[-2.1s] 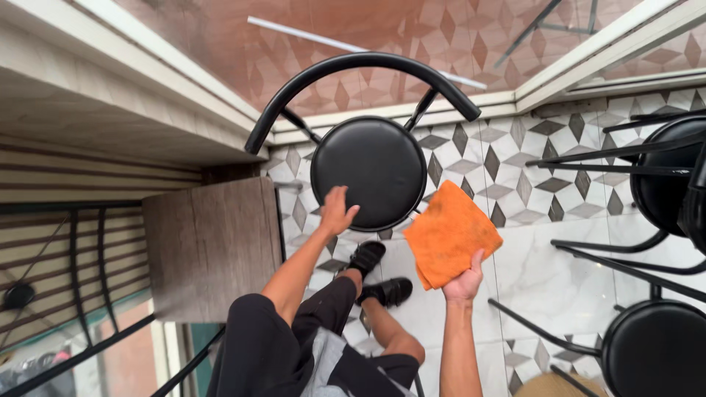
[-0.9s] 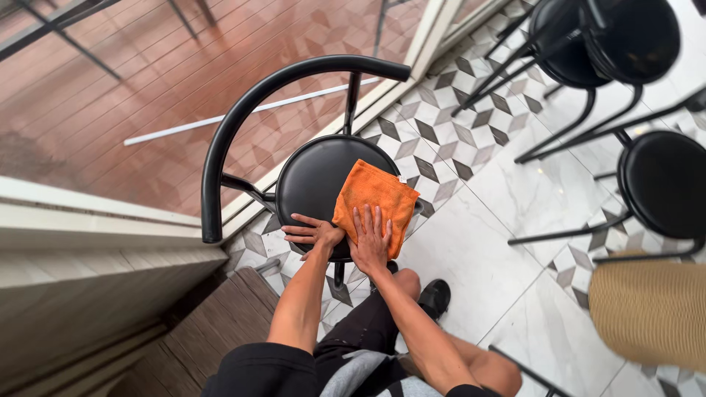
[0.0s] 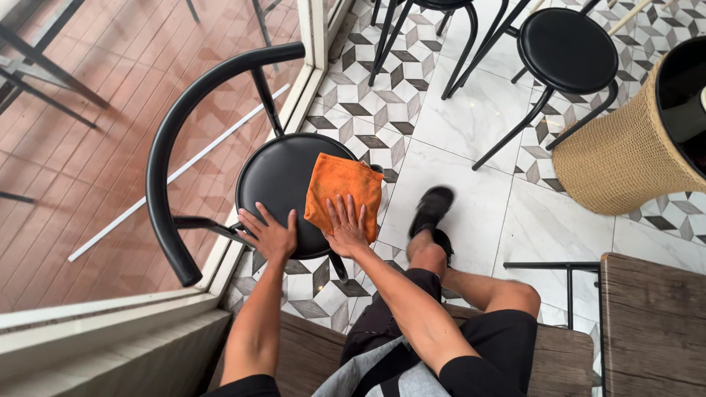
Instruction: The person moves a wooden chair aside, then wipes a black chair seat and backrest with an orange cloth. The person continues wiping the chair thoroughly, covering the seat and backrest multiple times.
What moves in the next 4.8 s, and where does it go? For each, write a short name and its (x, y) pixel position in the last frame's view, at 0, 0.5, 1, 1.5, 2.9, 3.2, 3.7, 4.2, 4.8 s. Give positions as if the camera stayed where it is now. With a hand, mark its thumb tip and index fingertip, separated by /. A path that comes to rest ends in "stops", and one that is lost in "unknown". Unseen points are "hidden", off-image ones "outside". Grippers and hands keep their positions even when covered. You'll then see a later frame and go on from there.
orange cloth: (344, 195) (342, 193) (332, 167) (296, 148) (341, 146) (330, 148) (320, 145) (328, 146) (327, 143)
left hand: (292, 210)/(253, 203) (274, 209)/(249, 202) (274, 208)/(250, 201) (275, 211)/(251, 204) (269, 216)/(255, 204) stops
right hand: (322, 231)/(329, 198) (322, 232)/(330, 200) (313, 194)/(317, 157) (271, 164)/(274, 139) (339, 156)/(347, 144) (308, 151)/(315, 134) (305, 156)/(309, 136) (303, 151)/(313, 130) (308, 152)/(316, 133)

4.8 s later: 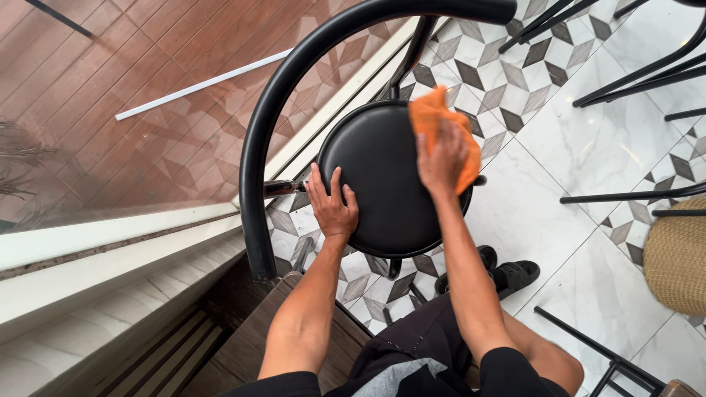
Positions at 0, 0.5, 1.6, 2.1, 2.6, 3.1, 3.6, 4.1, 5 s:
orange cloth: (446, 136) (404, 121) (417, 125) (402, 118) (437, 138) (411, 122) (418, 127) (444, 138) (437, 137)
right hand: (420, 135)/(439, 116) (361, 132)/(378, 102) (384, 142)/(398, 112) (366, 127)/(375, 101) (408, 125)/(430, 106) (387, 137)/(395, 113) (385, 127)/(399, 110) (423, 137)/(442, 119) (430, 157)/(437, 130)

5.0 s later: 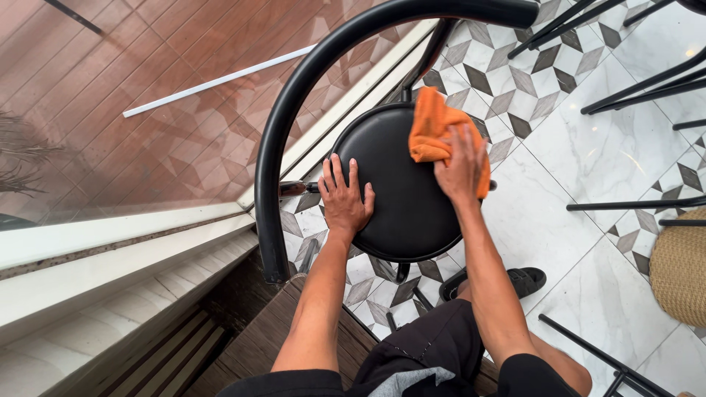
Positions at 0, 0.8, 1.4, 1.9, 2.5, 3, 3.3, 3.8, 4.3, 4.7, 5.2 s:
orange cloth: (448, 137) (440, 125) (415, 123) (451, 130) (433, 128) (471, 184) (476, 171) (466, 195) (413, 222) (452, 178) (441, 221)
left hand: (368, 185)/(352, 160) (368, 188)/(351, 164) (367, 187)/(351, 162) (365, 185)/(348, 161) (363, 188)/(347, 164) (360, 188)/(351, 162) stops
right hand: (440, 157)/(448, 129) (422, 138)/(435, 113) (383, 131)/(394, 105) (426, 136)/(445, 111) (401, 145)/(415, 111) (438, 207)/(462, 185) (449, 189)/(471, 168) (435, 219)/(460, 199) (386, 261)/(391, 223) (417, 198)/(437, 168) (399, 226)/(437, 217)

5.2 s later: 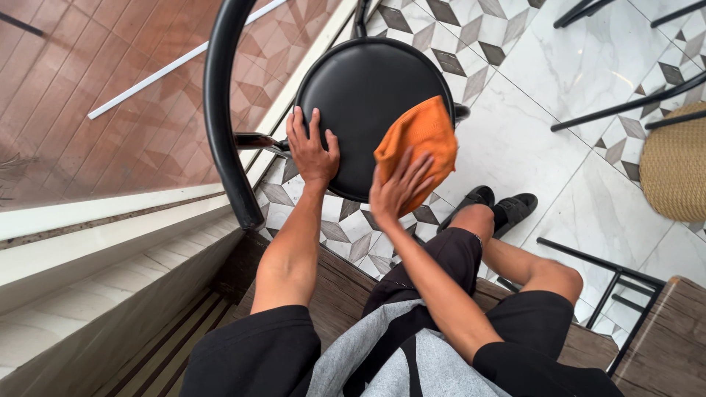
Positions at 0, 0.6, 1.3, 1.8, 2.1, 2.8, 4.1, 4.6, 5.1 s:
orange cloth: (418, 150) (420, 139) (404, 152) (425, 149) (413, 156) (415, 119) (394, 61) (418, 71) (370, 65)
right hand: (379, 164)/(413, 146) (381, 157)/(410, 132) (364, 179)/(389, 149) (389, 166)/(426, 155) (374, 174)/(413, 158) (380, 143)/(408, 110) (357, 67)/(381, 41) (397, 73)/(413, 54) (338, 85)/(346, 53)

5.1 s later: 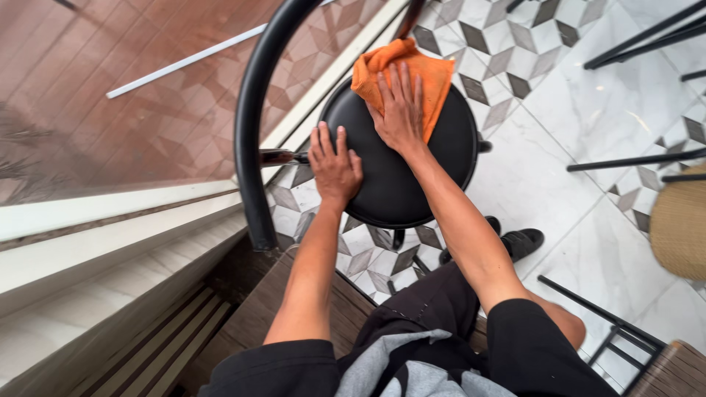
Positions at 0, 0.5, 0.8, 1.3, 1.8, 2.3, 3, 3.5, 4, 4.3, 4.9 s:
orange cloth: (404, 86) (444, 92) (410, 80) (441, 99) (456, 157) (463, 153) (449, 168) (438, 181) (449, 161) (463, 143) (462, 136)
right hand: (368, 101)/(380, 70) (426, 93)/(445, 73) (375, 89)/(392, 63) (413, 104)/(436, 72) (425, 166)/(448, 143) (441, 151)/(477, 135) (421, 171)/(451, 151) (397, 187)/(433, 171) (407, 169)/(441, 145) (436, 137)/(476, 117) (432, 135)/(459, 113)

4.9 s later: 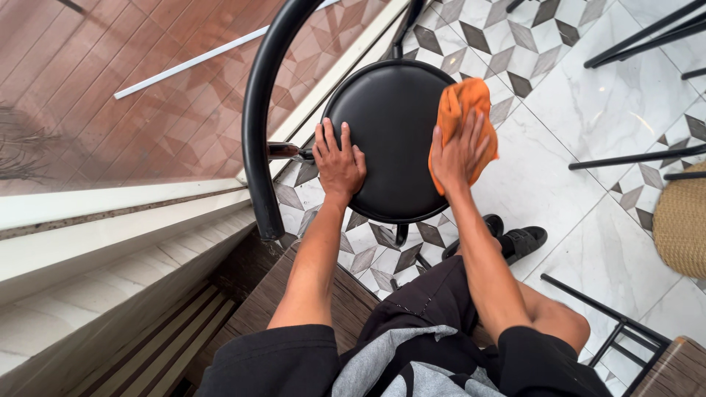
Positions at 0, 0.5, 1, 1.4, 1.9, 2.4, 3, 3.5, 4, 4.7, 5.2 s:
orange cloth: (464, 130) (397, 123) (452, 106) (402, 180) (407, 171) (367, 171) (382, 158) (369, 142) (340, 143) (376, 180) (363, 159)
left hand: (354, 149)/(344, 124) (355, 150)/(339, 124) (352, 145)/(338, 121) (351, 144)/(338, 121) (384, 171)/(387, 150) (375, 173)/(364, 147) (408, 176)/(408, 147) (395, 156)/(392, 127) (358, 149)/(337, 123) (403, 195)/(392, 165) (386, 180)/(381, 149)
right hand: (435, 129)/(461, 108) (366, 159)/(366, 122) (415, 113)/(441, 86) (364, 216)/(370, 181) (380, 209)/(385, 173) (437, 168)/(469, 153) (431, 175)/(459, 157) (428, 183)/(481, 175) (424, 184)/(472, 174) (419, 182)/(466, 172) (451, 183)/(456, 181)

